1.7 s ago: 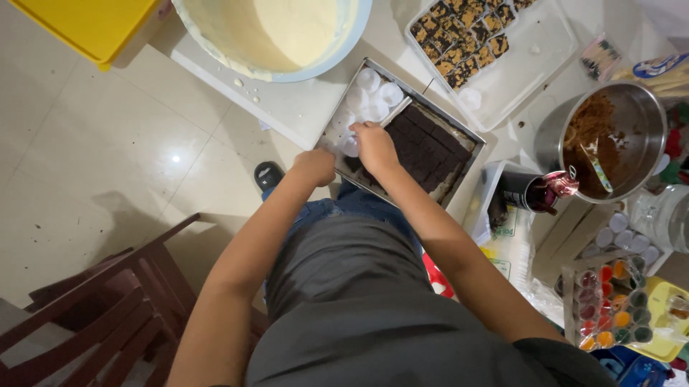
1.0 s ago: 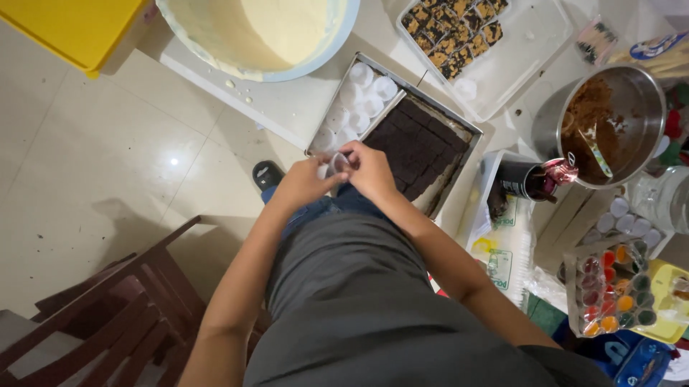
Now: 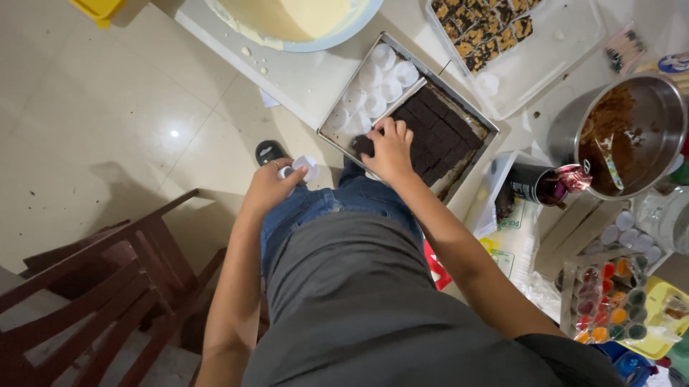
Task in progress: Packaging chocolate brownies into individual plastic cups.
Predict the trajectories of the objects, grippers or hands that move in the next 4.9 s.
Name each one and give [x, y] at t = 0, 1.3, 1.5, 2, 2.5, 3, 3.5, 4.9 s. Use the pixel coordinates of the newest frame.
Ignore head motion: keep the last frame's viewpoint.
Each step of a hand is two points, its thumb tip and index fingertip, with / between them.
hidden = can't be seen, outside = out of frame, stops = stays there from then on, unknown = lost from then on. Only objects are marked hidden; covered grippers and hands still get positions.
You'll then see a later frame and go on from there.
stack of white paper cups: [300, 169] [308, 162] [306, 162] [303, 156] [299, 158] [288, 160] [310, 147] [302, 156]
left hand: [305, 169]/[294, 167] [312, 162]/[303, 159] [311, 162]/[302, 159] [306, 156]/[297, 152] [303, 157]/[293, 154] [293, 159]/[284, 156] [312, 149]/[303, 145] [306, 158]/[295, 153]
right hand: [365, 156]/[370, 138] [421, 119]/[416, 112] [401, 125]/[409, 126] [399, 126]/[402, 128] [359, 97]/[350, 102] [373, 92]/[370, 79] [401, 144]/[425, 124] [413, 152]/[429, 124]

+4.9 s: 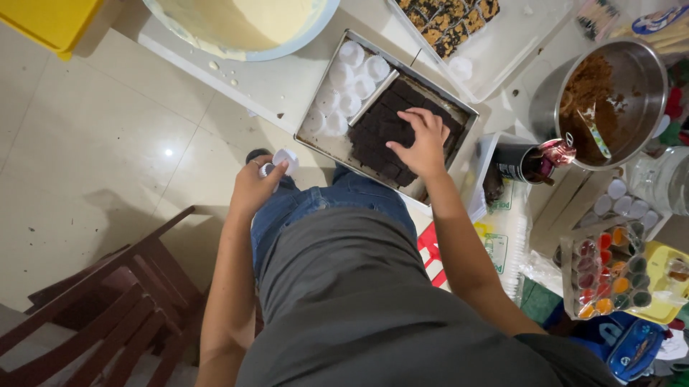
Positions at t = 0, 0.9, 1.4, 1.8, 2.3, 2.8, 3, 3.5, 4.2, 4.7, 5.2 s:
stack of white paper cups: [281, 163] [282, 166] [281, 165] [282, 166] [281, 167] [283, 166] [283, 166] [284, 166] [281, 173] [273, 184] [277, 185]
square chocolate brownie piece: hidden [403, 126] [415, 133] [405, 131] [412, 140] [401, 136] [401, 135] [399, 135] [375, 119] [344, 127] [346, 132]
left hand: [285, 165]/[274, 161] [284, 167]/[274, 163] [284, 165]/[275, 164] [285, 168]/[276, 165] [285, 168]/[276, 165] [286, 167]/[277, 164] [285, 168]/[275, 164] [286, 166]/[275, 162] [284, 173]/[273, 170] [277, 185]/[269, 184] [279, 186]/[272, 186]
right hand: [390, 145]/[402, 115] [415, 133]/[391, 125] [426, 131]/[402, 141] [396, 135]/[401, 117] [398, 151]/[409, 122] [393, 152]/[398, 123] [393, 150]/[398, 124] [386, 143]/[398, 120] [365, 129]/[378, 106] [343, 142]/[344, 119] [347, 144]/[348, 123]

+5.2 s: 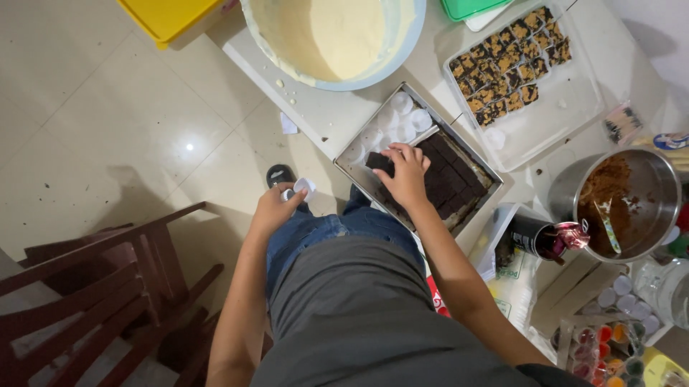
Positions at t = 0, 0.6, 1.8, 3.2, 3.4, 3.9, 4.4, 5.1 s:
stack of white paper cups: [301, 190] [302, 194] [361, 201] [359, 212] [357, 209] [359, 209] [320, 174] [310, 180]
left hand: [304, 191]/[295, 189] [306, 195]/[297, 192] [359, 193]/[356, 188] [356, 200]/[355, 192] [356, 200]/[353, 192] [354, 197]/[355, 190] [319, 175]/[324, 168] [305, 177]/[311, 168]
right hand: [376, 173]/[383, 154] [374, 173]/[381, 155] [373, 172]/[379, 155] [376, 173]/[382, 156] [376, 175]/[381, 158] [374, 174]/[376, 155] [375, 182]/[386, 154] [402, 185]/[411, 167]

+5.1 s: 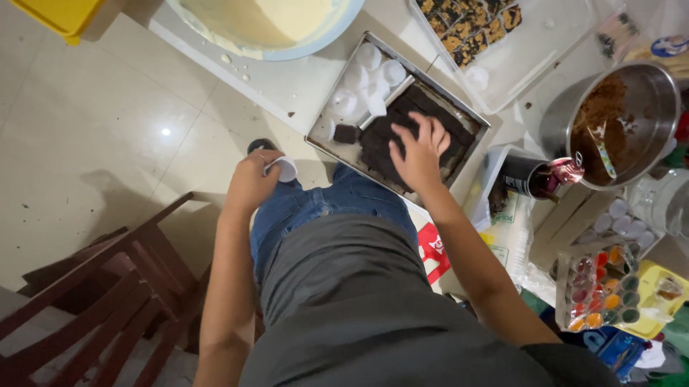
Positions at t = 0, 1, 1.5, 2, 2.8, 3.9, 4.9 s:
stack of white paper cups: [283, 169] [288, 175] [289, 179] [289, 180] [288, 181] [275, 192] [275, 184]
left hand: [277, 167]/[281, 155] [281, 172]/[286, 162] [281, 177]/[285, 166] [282, 177]/[285, 168] [282, 178]/[286, 169] [268, 191]/[272, 179] [269, 182]/[273, 171]
right hand: [382, 150]/[388, 129] [378, 174]/[380, 154] [371, 172]/[373, 151] [371, 171]/[374, 152] [391, 163]/[406, 135] [330, 141]/[335, 124] [380, 135]/[385, 119]

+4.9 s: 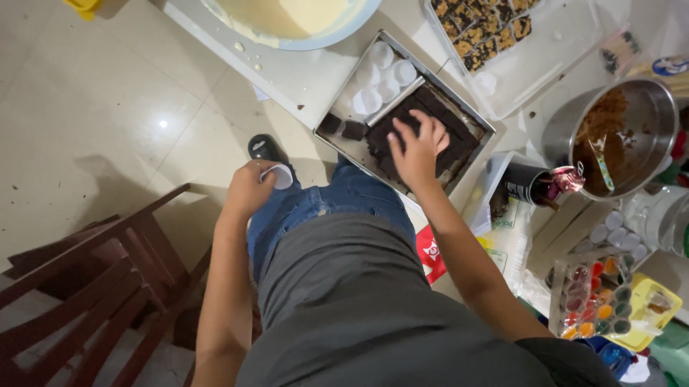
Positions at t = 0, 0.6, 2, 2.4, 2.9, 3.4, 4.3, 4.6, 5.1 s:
stack of white paper cups: [279, 176] [285, 174] [356, 143] [319, 148] [299, 166] [299, 163] [294, 181] stops
left hand: [273, 174]/[278, 164] [278, 172]/[283, 162] [348, 130]/[347, 130] [315, 143]/[319, 135] [295, 163]/[300, 154] [293, 158]/[298, 150] [286, 176]/[292, 166] stops
right hand: [387, 136]/[394, 120] [373, 154]/[386, 137] [384, 94]/[390, 95] [381, 101]/[386, 102] [378, 99]/[386, 96] [367, 160]/[381, 145] [372, 154]/[381, 136] [376, 160]/[381, 138] [376, 152]/[387, 133]

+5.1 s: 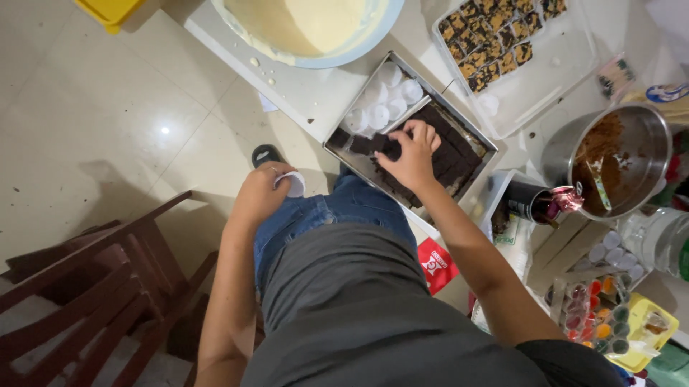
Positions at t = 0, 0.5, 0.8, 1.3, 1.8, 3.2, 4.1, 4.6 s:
square chocolate brownie piece: [390, 148] [362, 119] [352, 125] stops
square chocolate brownie piece: hidden hidden hidden hidden hidden [385, 170] [370, 121] [380, 114]
right hand: [377, 157]/[388, 140] [364, 131]/[370, 114] [358, 137]/[361, 118] [394, 142]/[398, 129] [395, 170]/[409, 152] [374, 171]/[389, 154] [368, 137]/[382, 122] [379, 128]/[390, 111]

